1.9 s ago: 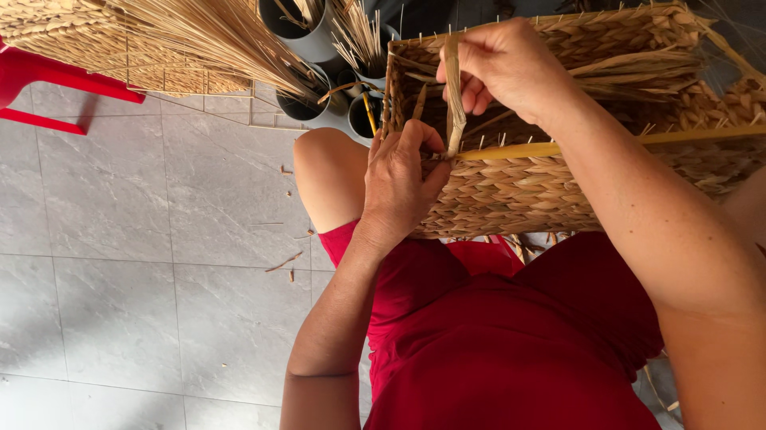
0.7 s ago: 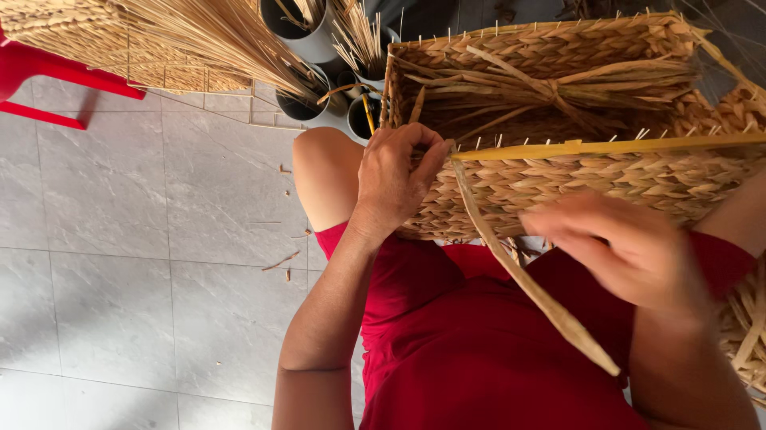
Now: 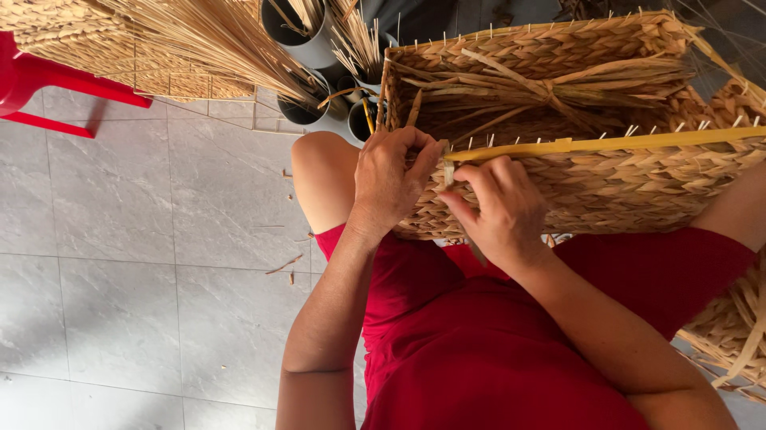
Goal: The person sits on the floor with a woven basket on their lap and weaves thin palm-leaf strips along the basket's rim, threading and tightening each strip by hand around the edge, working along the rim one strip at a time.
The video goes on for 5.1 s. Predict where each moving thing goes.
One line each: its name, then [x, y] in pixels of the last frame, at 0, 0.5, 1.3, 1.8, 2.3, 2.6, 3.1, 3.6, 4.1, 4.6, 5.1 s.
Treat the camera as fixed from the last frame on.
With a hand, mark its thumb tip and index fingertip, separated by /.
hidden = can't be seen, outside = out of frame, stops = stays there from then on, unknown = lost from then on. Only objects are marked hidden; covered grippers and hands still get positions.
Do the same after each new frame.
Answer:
dried palm-leaf strip: [450, 179] [447, 211] [536, 248] [504, 146] [478, 58] [470, 78] [458, 93] [457, 118] [473, 197] [466, 214] [549, 285]
left hand: [441, 145]/[427, 151] [441, 145]/[426, 152] [432, 162]/[445, 148] [444, 147]/[449, 150] [451, 161]/[454, 149] [457, 165]/[448, 154] [456, 164]/[446, 151] [440, 149]/[440, 146] [440, 150]/[437, 149] [441, 145]/[437, 148] [438, 154]/[448, 145]
right hand: [447, 197]/[464, 182] [440, 184]/[460, 179] [533, 166]/[506, 163] unknown

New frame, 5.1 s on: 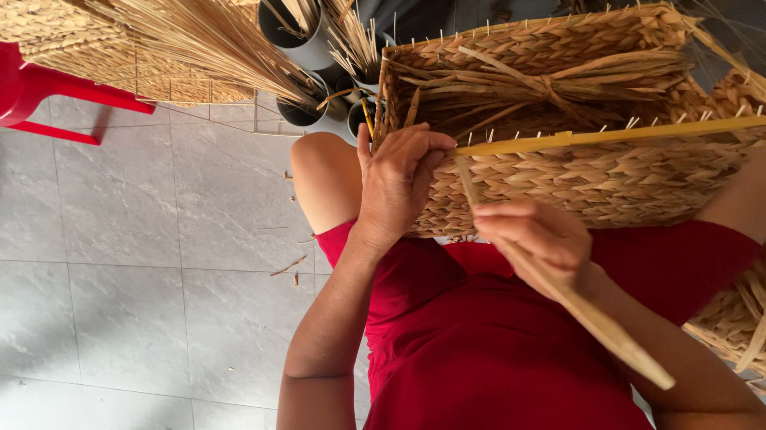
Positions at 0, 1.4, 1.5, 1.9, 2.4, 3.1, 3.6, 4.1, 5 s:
dried palm-leaf strip: [551, 281] hidden hidden [455, 90] [454, 98] [455, 116] [507, 244] [484, 203] [604, 221]
left hand: [437, 152]/[447, 143] [455, 163]/[447, 150] [456, 163]/[445, 150] [456, 165]/[443, 152] [454, 168]/[437, 147] [448, 150]/[440, 144] [450, 145]/[443, 146] [447, 144]/[440, 147] [447, 161]/[456, 147]

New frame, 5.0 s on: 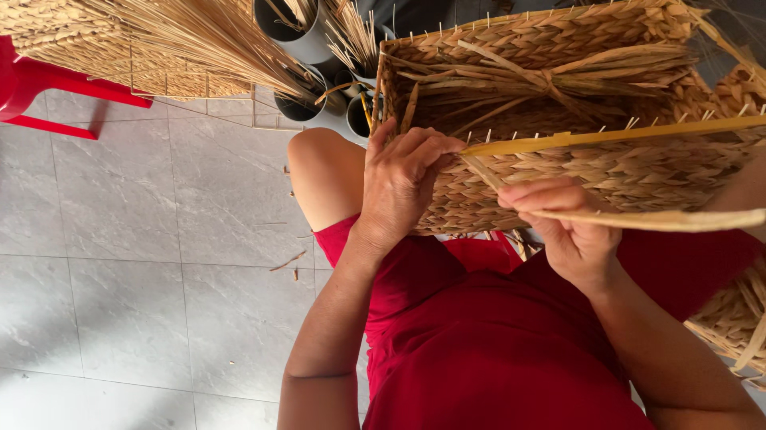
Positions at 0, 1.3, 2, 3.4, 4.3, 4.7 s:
dried palm-leaf strip: [604, 220] [468, 70] [466, 93] [503, 226] [527, 183] [459, 62]
left hand: [447, 157]/[456, 143] [466, 143]/[458, 144] [466, 159]/[453, 149] [451, 137]/[447, 144] [456, 152]/[468, 144] [473, 154]/[460, 144]
right hand: [525, 208]/[524, 200] [464, 26]/[453, 37] [455, 54]/[448, 64] [509, 181]/[478, 179] [474, 162]/[476, 152] [454, 5]/[443, 8]

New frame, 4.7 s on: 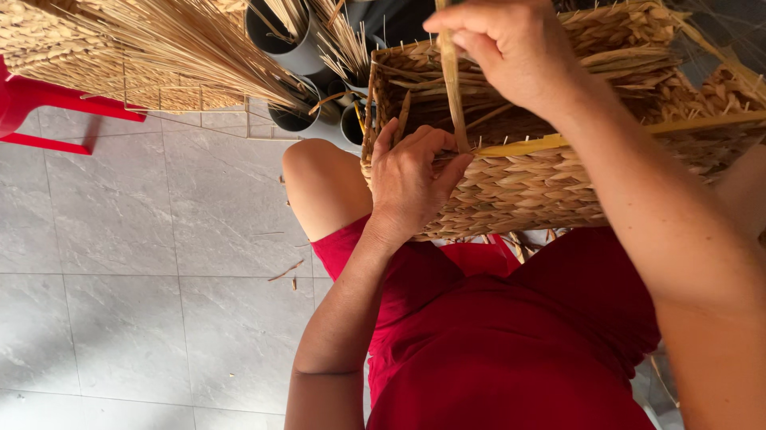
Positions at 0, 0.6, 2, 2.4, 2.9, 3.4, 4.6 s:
dried palm-leaf strip: [450, 69] [460, 101] [477, 113] [478, 193] [495, 226] [528, 229] [483, 96]
left hand: [467, 159]/[453, 149] [462, 170]/[453, 154] [457, 152]/[450, 148] [460, 152]/[449, 148] [460, 151]/[449, 149] [458, 164]/[464, 152] [483, 162]/[475, 150]
right hand: [443, 15]/[432, 18] [452, 61]/[444, 64] [462, 174]/[474, 165] [493, 231]/[507, 231] [488, 202]/[476, 193] [510, 220]/[504, 215] [482, 61]/[472, 68]

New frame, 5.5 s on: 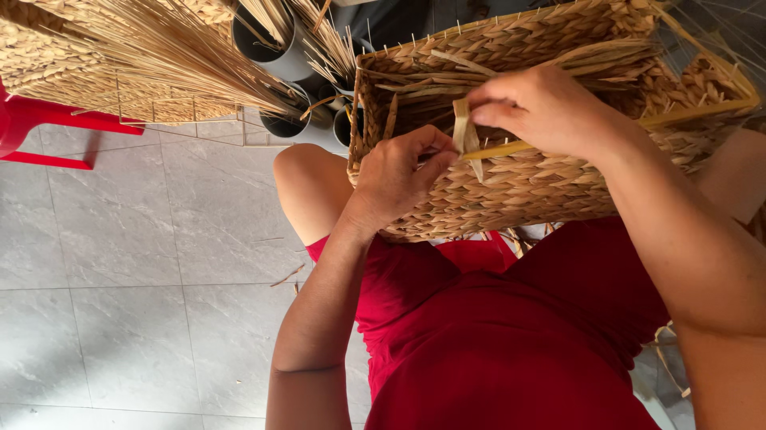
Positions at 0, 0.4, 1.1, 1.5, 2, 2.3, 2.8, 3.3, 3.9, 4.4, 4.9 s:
dried palm-leaf strip: [466, 131] [463, 128] [518, 209] [550, 203] [482, 131] [468, 71] [474, 106] [470, 131] [474, 128] [511, 198] [538, 193]
left hand: [456, 160]/[449, 149] [448, 148]/[444, 147] [454, 143]/[448, 146] [454, 160]/[459, 145] [457, 162]/[459, 149] [471, 151]/[463, 143] [469, 163]/[459, 147] [467, 162]/[452, 139] [469, 144]/[456, 141] [468, 144]/[457, 144] [466, 157]/[475, 142]
right hand: [478, 118]/[472, 103] [484, 169]/[485, 158] [506, 186]/[491, 182] [514, 199]/[511, 188] [479, 127]/[467, 112] [477, 36]/[456, 28] [472, 76]/[459, 78] [468, 114]/[453, 115] [476, 169]/[483, 159] [525, 185]/[508, 182] [530, 199]/[527, 191]

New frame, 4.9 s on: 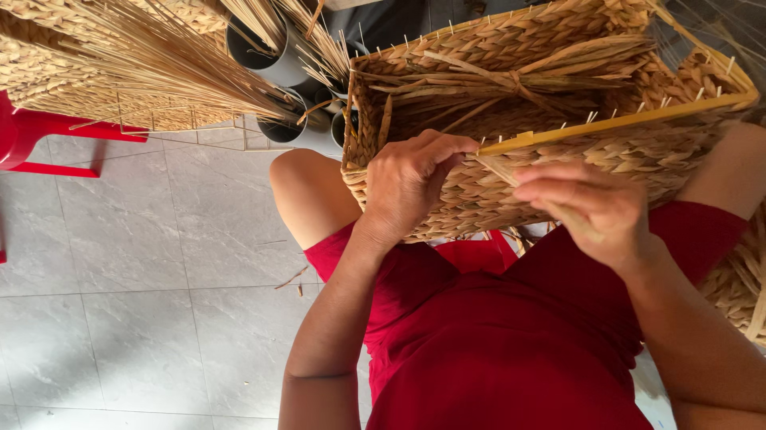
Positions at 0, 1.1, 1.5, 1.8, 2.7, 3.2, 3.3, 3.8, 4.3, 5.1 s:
dried palm-leaf strip: [533, 193] [480, 109] [478, 120] [481, 135] [505, 177] [542, 180] [538, 189] [481, 123] [481, 117] [475, 128]
left hand: [459, 159]/[468, 144] [473, 157]/[471, 144] [479, 164]/[465, 149] [476, 164]/[463, 145] [470, 144]/[461, 151] [470, 154]/[465, 137] [470, 160]/[472, 145] [474, 160]/[472, 148] [478, 160]/[469, 145] [478, 166]/[458, 140]
right hand: [524, 200]/[522, 192] [485, 84]/[471, 84] [483, 100]/[468, 103] [482, 123]/[466, 119] [524, 204]/[526, 193] [514, 179]/[518, 169] [519, 189]/[523, 180] [478, 102]/[468, 91] [485, 88]/[483, 84] [481, 111]/[467, 110]

